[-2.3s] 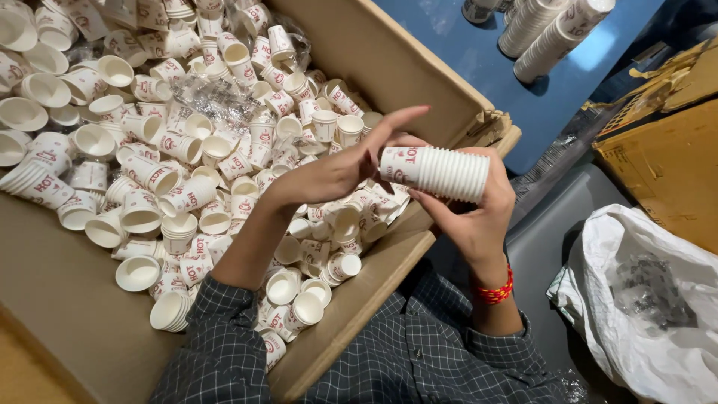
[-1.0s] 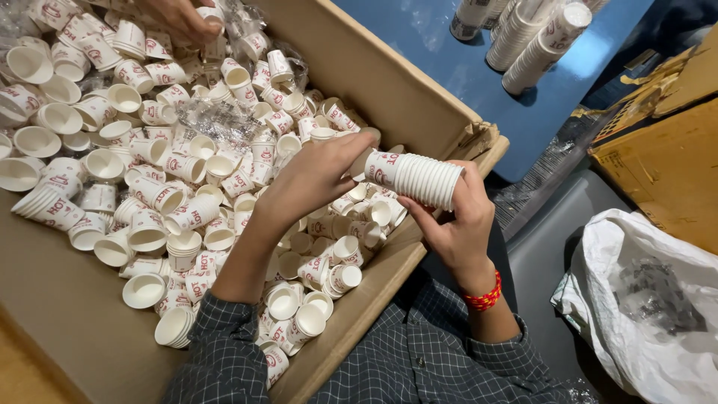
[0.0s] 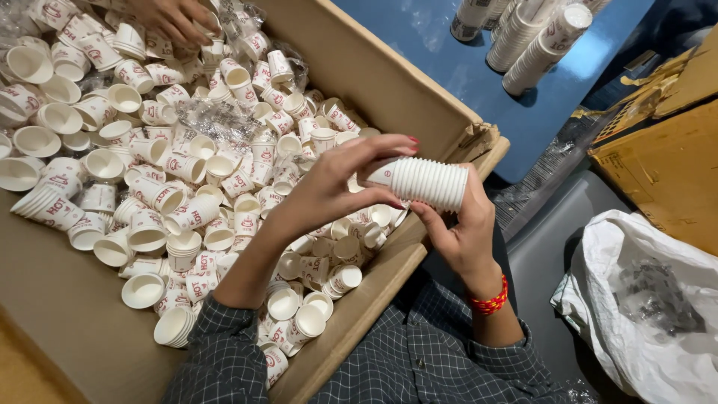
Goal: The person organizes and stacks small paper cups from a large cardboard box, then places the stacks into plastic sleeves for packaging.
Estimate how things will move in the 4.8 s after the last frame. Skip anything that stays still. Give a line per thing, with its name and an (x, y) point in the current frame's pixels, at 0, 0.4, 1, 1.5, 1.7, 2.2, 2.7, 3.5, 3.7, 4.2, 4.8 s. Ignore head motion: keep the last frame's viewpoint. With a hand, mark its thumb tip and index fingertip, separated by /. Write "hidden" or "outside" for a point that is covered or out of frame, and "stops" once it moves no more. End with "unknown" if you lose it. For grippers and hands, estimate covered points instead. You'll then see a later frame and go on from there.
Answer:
stack of white paper cups: (417, 183) (440, 189) (430, 189) (433, 187) (427, 185) (438, 188) (437, 187) (434, 187) (437, 187) (438, 187) (581, 110)
small white paper cup: (378, 176) (399, 174) (392, 174) (395, 171) hidden hidden hidden hidden hidden hidden hidden
small white paper cup: hidden hidden (350, 139) (368, 154) (386, 168) (395, 166) (394, 166) (392, 167) (397, 165) hidden hidden
small white paper cup: hidden hidden hidden hidden hidden hidden hidden (365, 166) (371, 167) (400, 170) hidden
left hand: (397, 204)/(409, 138) (347, 113)/(369, 110) (362, 154)/(349, 139) (356, 142)/(375, 138) (376, 159)/(403, 146) (335, 109)/(386, 106) (343, 159)/(360, 134) (369, 184)/(379, 143) (380, 195)/(399, 149) (409, 190)/(421, 147) (608, 122)/(644, 68)
right hand: (412, 202)/(428, 176) (422, 206)/(457, 181) (415, 204)/(450, 185) (416, 201)/(452, 183) (416, 201)/(453, 182) (423, 209)/(455, 189) (423, 208)/(455, 189) (422, 208)/(456, 189) (425, 207)/(458, 189) (426, 208)/(457, 181) (525, 147)/(554, 124)

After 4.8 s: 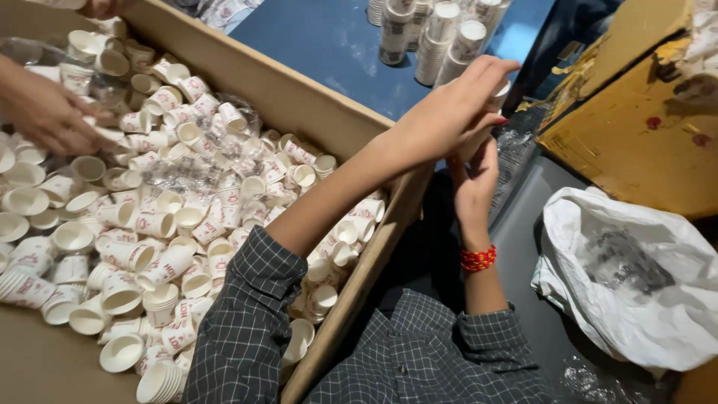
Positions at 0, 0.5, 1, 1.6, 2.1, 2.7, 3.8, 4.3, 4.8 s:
stack of white paper cups: (485, 110) (473, 118) (466, 125) (466, 125) (466, 125) (466, 125) (466, 125) (466, 125) (455, 116)
clear plastic sleeve: hidden hidden hidden (239, 167) (236, 175) (244, 178) (480, 214) (436, 80) (451, 79)
left hand: (498, 117)/(511, 67) (483, 144)/(478, 58) (280, 126)/(275, 105) (255, 198)/(227, 200) (243, 189)/(236, 188) (241, 184)/(251, 168) (514, 177)/(511, 164) (462, 83)/(466, 77) (435, 107)/(437, 101)
right hand: (446, 151)/(467, 126) (456, 155)/(471, 131) (430, 196)/(447, 176) (424, 228)/(423, 219) (422, 228)/(423, 218) (420, 230)/(423, 220) (546, 189)/(562, 185) (501, 95)/(501, 90) (476, 119)/(477, 120)

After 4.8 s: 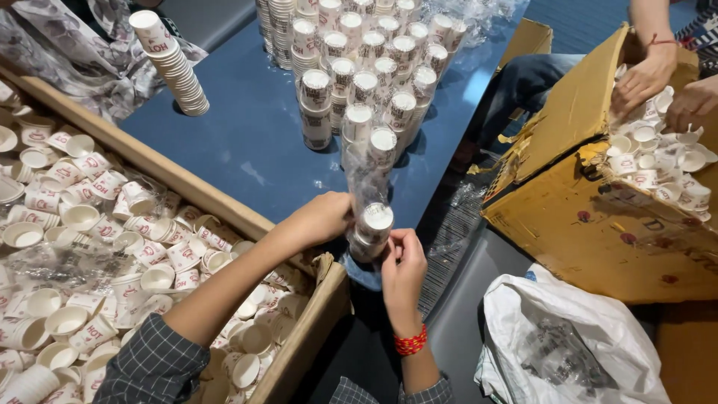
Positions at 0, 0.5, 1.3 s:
stack of white paper cups: (370, 232) (397, 243) (377, 340)
clear plastic sleeve: (368, 191) (409, 225) (403, 294)
left hand: (353, 217)/(356, 210) (380, 229)/(378, 225) (331, 318)/(331, 314)
right hand: (390, 238)/(390, 239) (401, 254)/(400, 248) (388, 332)/(367, 313)

